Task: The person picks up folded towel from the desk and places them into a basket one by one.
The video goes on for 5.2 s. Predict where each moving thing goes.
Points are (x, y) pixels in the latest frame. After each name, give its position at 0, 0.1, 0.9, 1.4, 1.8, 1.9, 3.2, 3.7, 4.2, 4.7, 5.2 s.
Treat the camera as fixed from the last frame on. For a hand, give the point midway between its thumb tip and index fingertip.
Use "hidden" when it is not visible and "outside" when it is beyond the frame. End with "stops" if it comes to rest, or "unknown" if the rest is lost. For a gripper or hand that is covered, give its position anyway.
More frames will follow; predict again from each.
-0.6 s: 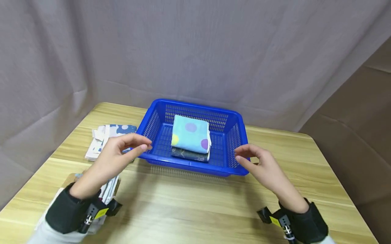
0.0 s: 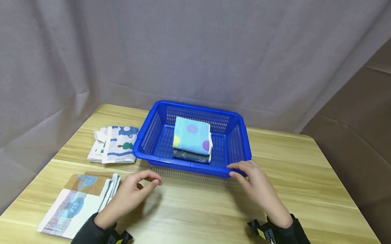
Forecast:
white towel with brown band: (79, 205) (79, 205) (79, 205) (79, 205) (89, 206) (100, 210) (177, 225) (192, 228) stops
left hand: (168, 180) (168, 181) (121, 168) (77, 182) (83, 197) (91, 203) (166, 221) (178, 225) (173, 219) (174, 231) (174, 233)
right hand: (235, 168) (236, 168) (236, 167) (237, 167) (237, 167) (237, 166) (236, 167) (237, 166) (254, 173) (224, 227) (213, 233)

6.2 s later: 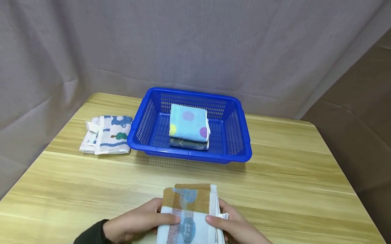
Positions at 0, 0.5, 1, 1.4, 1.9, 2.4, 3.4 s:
white towel with brown band: (191, 218) (187, 221) (188, 222) (192, 217) (193, 208) (190, 190) hidden
left hand: (190, 213) (189, 216) (184, 221) (184, 216) (184, 199) (182, 177) unknown
right hand: (212, 205) (207, 212) (212, 214) (216, 209) (218, 203) (218, 182) unknown

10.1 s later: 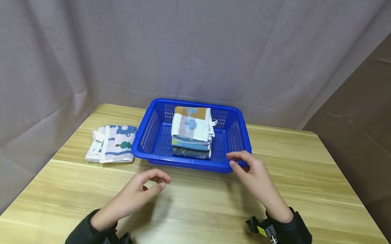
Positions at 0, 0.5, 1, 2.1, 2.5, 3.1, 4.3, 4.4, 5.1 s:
towel with blue animal and green tree print: (112, 144) (112, 144) (112, 144) (112, 144) (112, 144) (112, 144) (113, 147) (112, 147) (109, 155)
left hand: (175, 182) (167, 191) (152, 186) (113, 156) (100, 136) (104, 122) (109, 139) (108, 140) (104, 154)
right hand: (234, 158) (227, 165) stops

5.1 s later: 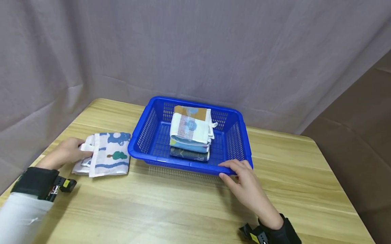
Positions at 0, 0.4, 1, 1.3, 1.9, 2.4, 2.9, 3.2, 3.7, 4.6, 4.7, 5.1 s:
towel with blue animal and green tree print: (104, 154) (102, 174) (111, 200) (128, 210) (156, 218) (168, 223) (175, 225) stops
left hand: (98, 152) (96, 169) (105, 191) (122, 201) (147, 210) (158, 217) (164, 223) (164, 221) (160, 209) (155, 218) (156, 220) (154, 225)
right hand: (225, 170) (225, 170) (225, 170) (226, 170) (226, 170) (226, 170) (225, 170) (225, 170) (233, 170) (239, 207) (233, 212) (222, 223)

